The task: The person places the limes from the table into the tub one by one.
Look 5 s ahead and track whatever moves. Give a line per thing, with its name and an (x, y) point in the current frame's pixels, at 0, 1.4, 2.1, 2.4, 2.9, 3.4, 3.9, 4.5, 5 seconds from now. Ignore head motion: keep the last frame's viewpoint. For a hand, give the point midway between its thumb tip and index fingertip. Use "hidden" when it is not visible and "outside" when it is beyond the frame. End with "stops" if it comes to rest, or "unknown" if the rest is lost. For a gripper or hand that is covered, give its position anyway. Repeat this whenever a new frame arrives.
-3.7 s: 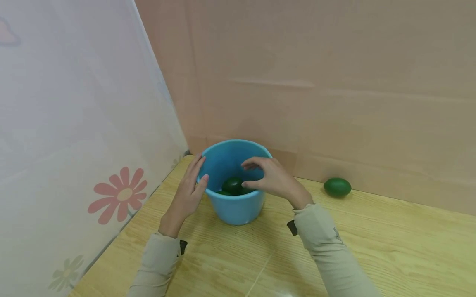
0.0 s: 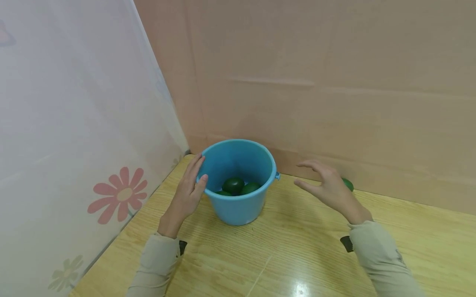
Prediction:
right hand: (301, 175) (314, 184) (325, 187) (330, 188) (336, 188) (337, 186) (339, 187) (340, 188) (341, 191)

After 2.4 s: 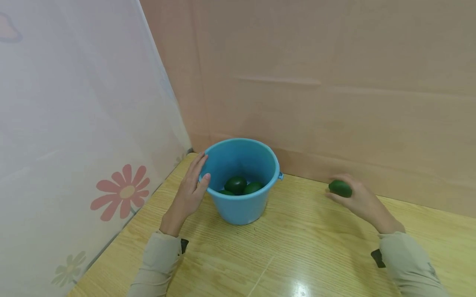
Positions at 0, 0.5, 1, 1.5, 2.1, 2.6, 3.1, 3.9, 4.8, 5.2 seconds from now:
right hand: (334, 189) (339, 189) (341, 188) (343, 188) (344, 189) (345, 193) (344, 195) (340, 193) (337, 189) (337, 187)

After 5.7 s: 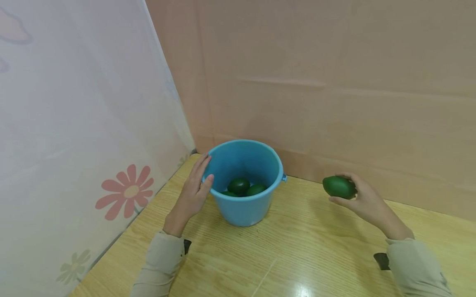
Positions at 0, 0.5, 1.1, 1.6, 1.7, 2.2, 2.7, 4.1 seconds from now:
green lime: (339, 187) (332, 182) (326, 176) (317, 172) (315, 172) (304, 169) (292, 168) (269, 168)
right hand: (340, 188) (332, 183) (327, 179) (319, 175) (316, 174) (306, 173) (293, 172) (269, 172)

